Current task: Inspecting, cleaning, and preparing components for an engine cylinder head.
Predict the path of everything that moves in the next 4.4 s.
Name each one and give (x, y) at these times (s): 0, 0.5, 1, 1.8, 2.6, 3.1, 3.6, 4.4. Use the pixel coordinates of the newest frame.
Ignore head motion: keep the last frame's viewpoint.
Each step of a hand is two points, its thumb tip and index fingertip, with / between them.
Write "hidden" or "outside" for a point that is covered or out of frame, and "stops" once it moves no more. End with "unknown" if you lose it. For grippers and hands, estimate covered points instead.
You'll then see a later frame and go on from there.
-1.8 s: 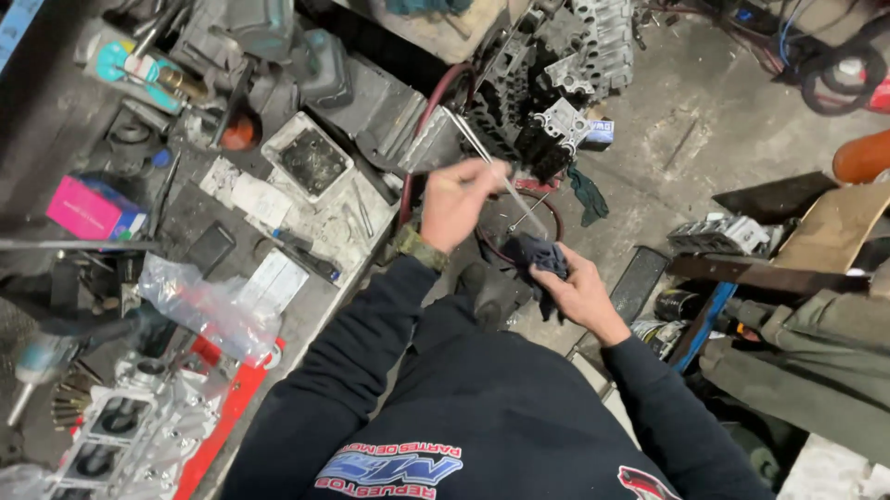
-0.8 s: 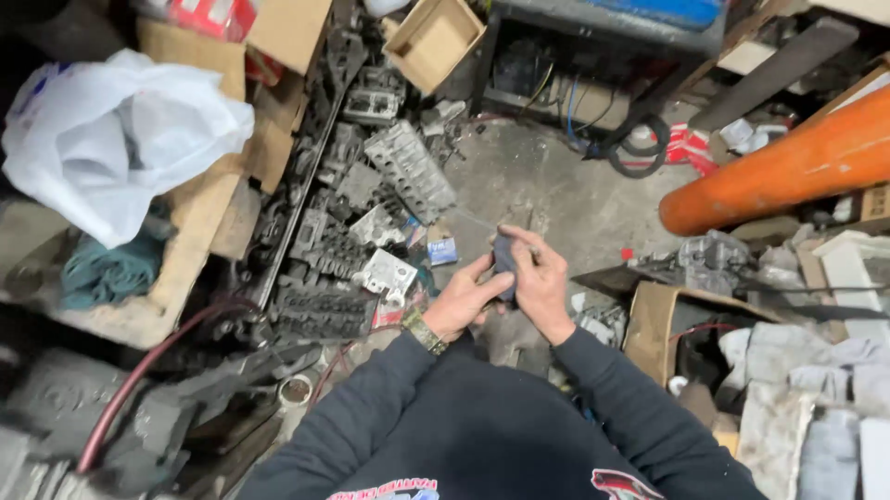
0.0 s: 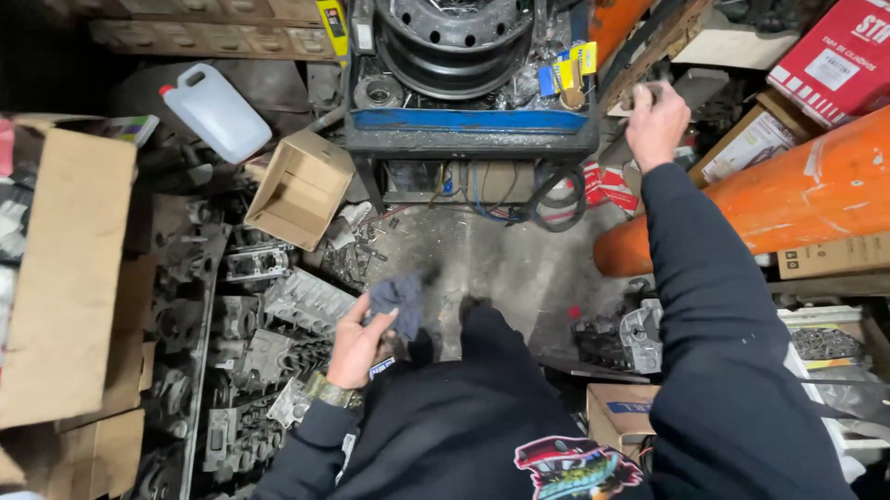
dark grey rag: (398, 303) (358, 312) (382, 336) (308, 437) outside outside outside outside
long thin metal rods: hidden hidden (456, 197) outside hidden hidden hidden hidden
left hand: (390, 318)/(386, 296) (353, 326)/(350, 325) (381, 351)/(378, 341) outside outside outside outside outside
right hand: (638, 89)/(638, 91) (574, 90)/(584, 92) (493, 228)/(484, 228) (264, 429)/(280, 432) outside outside outside unknown

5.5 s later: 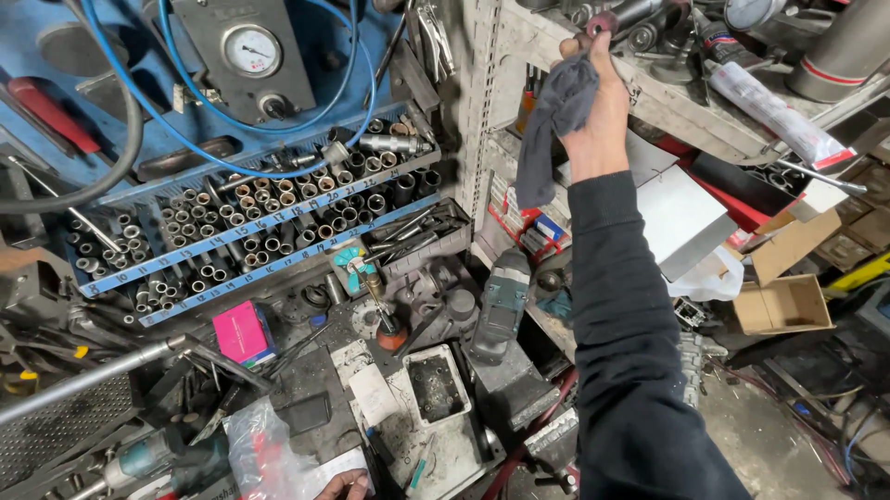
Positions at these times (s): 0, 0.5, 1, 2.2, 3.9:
dark grey rag: (553, 118) (544, 127) hidden (506, 276) outside
green and white pen-shaped tool: (419, 468) (419, 468) (419, 468) (506, 191) hidden
left hand: (363, 482)/(364, 475) (367, 478)/(368, 471) (352, 484)/(359, 481) outside/(352, 498) outside
right hand: (606, 43)/(582, 42) (609, 50)/(551, 61) unknown

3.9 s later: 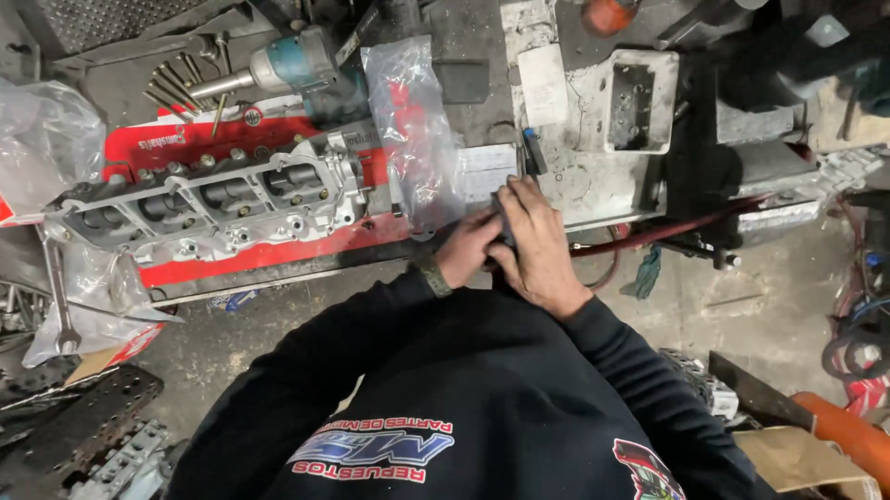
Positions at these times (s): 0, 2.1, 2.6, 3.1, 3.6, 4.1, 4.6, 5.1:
dark grey rag: (502, 229) hidden hidden (516, 172) (514, 220) (406, 165) stops
yellow packet with white back: (542, 85) (542, 85) (542, 85) (542, 85) (542, 85) (542, 85) (547, 59) (566, 116)

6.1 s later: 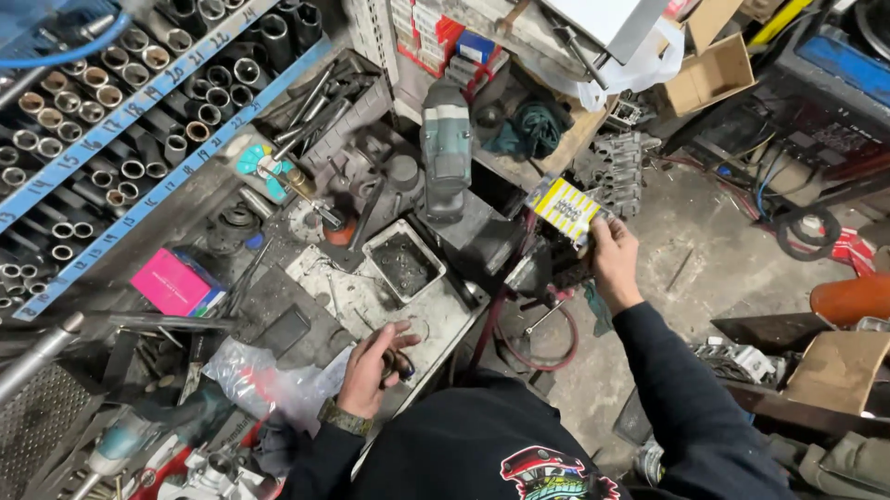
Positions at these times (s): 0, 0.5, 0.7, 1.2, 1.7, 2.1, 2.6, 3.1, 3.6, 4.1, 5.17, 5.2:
dark grey rag: (278, 447) (278, 447) (278, 447) (278, 447) (278, 447) (278, 447) (278, 447) (278, 447) (304, 421) (275, 385) (347, 372) (347, 371)
yellow packet with white back: (566, 210) (645, 98) (780, 31) hidden hidden hidden hidden hidden hidden hidden hidden hidden
slim metal pick: (332, 293) (332, 293) (332, 293) (332, 293) (332, 293) (332, 293) (332, 293) (348, 289) (363, 285) (290, 358) (313, 190) (323, 141)
left hand: (387, 327)/(409, 324) (359, 366)/(377, 362) (381, 335)/(395, 334) (389, 341)/(402, 340) (398, 332)/(413, 331) (359, 383)/(375, 378) (320, 475)/(338, 466) (392, 428)/(370, 425) (335, 428)/(316, 423) (300, 402)/(278, 389) (353, 377)/(340, 357) (352, 376)/(338, 358)
right hand: (599, 222)/(590, 226) (658, 126)/(649, 125) (777, 83)/(770, 85) outside (813, 25)/(771, 34) (419, 340)/(443, 339) (361, 284)/(374, 288) (356, 262)/(363, 257) (355, 265)/(364, 250) (307, 352)/(307, 342) (350, 154)/(354, 148) (357, 112)/(364, 103)

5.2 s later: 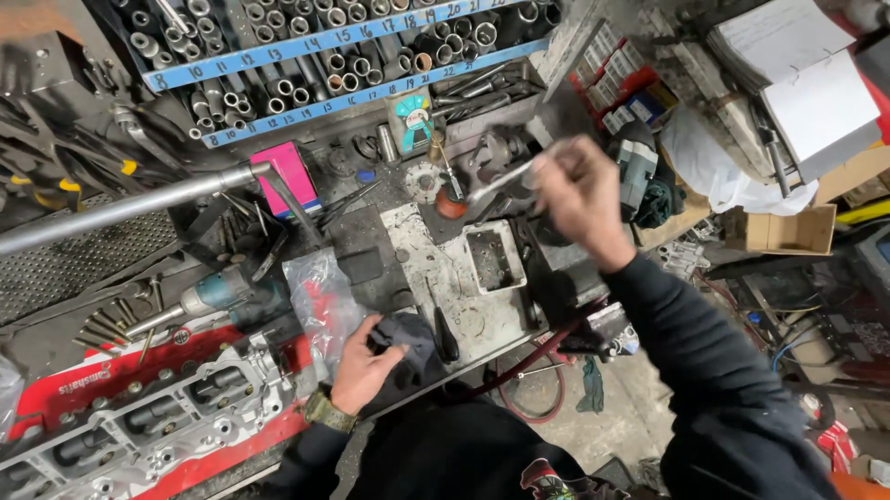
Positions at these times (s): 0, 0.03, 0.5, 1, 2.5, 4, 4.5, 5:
dark grey rag: (403, 344) (403, 344) (386, 362) (380, 344) (336, 360) (335, 368) (333, 383) (326, 394)
white rectangular plastic tub: (494, 257) (494, 257) (494, 257) (494, 257) (494, 257) (482, 272) (473, 271) (473, 271)
slim metal pick: (503, 181) (537, 146) hidden hidden hidden hidden hidden hidden
left hand: (401, 351)/(395, 327) (400, 350)/(392, 327) (383, 371)/(378, 359) (373, 343)/(364, 345) (329, 358)/(323, 353) (318, 389)/(319, 376) (311, 405)/(313, 393) (304, 415)/(305, 404)
right hand: (536, 164)/(540, 162) (563, 135)/(571, 131) (670, 13)/outside (575, 154)/(582, 157) (519, 327)/(531, 316) (480, 327)/(501, 318) (429, 355)/(453, 342) (449, 345)/(464, 342)

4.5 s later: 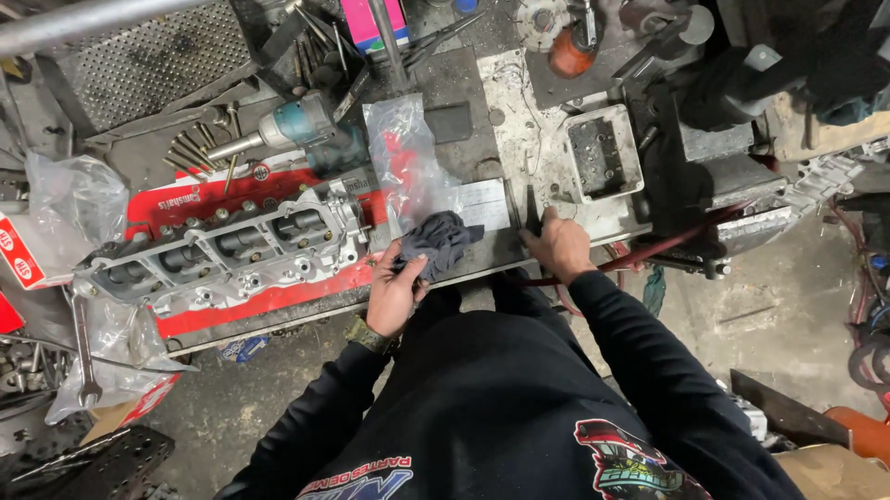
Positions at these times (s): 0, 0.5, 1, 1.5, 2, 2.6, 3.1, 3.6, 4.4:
dark grey rag: (439, 243) (434, 252) (440, 280) (416, 292) (465, 247) (534, 154) (527, 209) (443, 250) (428, 267)
black-handled screwdriver: (533, 212) (565, 199) (585, 210) stops
flat black rectangular case: (445, 124) (445, 124) (445, 124) (441, 119) (562, 131) (543, 125) (542, 166) (630, 234) (624, 223)
left hand: (417, 260)/(418, 249) (412, 269)/(413, 259) (420, 295)/(420, 273) (393, 316)/(401, 296) (465, 268)/(457, 240) (532, 172)/(519, 152) (526, 199)/(509, 188) (455, 249)/(451, 244) (428, 254)/(430, 258)
right hand: (523, 232)/(549, 223) (549, 225)/(565, 224) (531, 206)/(544, 212) (456, 139)/(457, 96) (629, 163)/(596, 78) (567, 147)/(520, 125) (567, 156)/(524, 161) (667, 208)/(652, 209) (670, 208)/(654, 209)

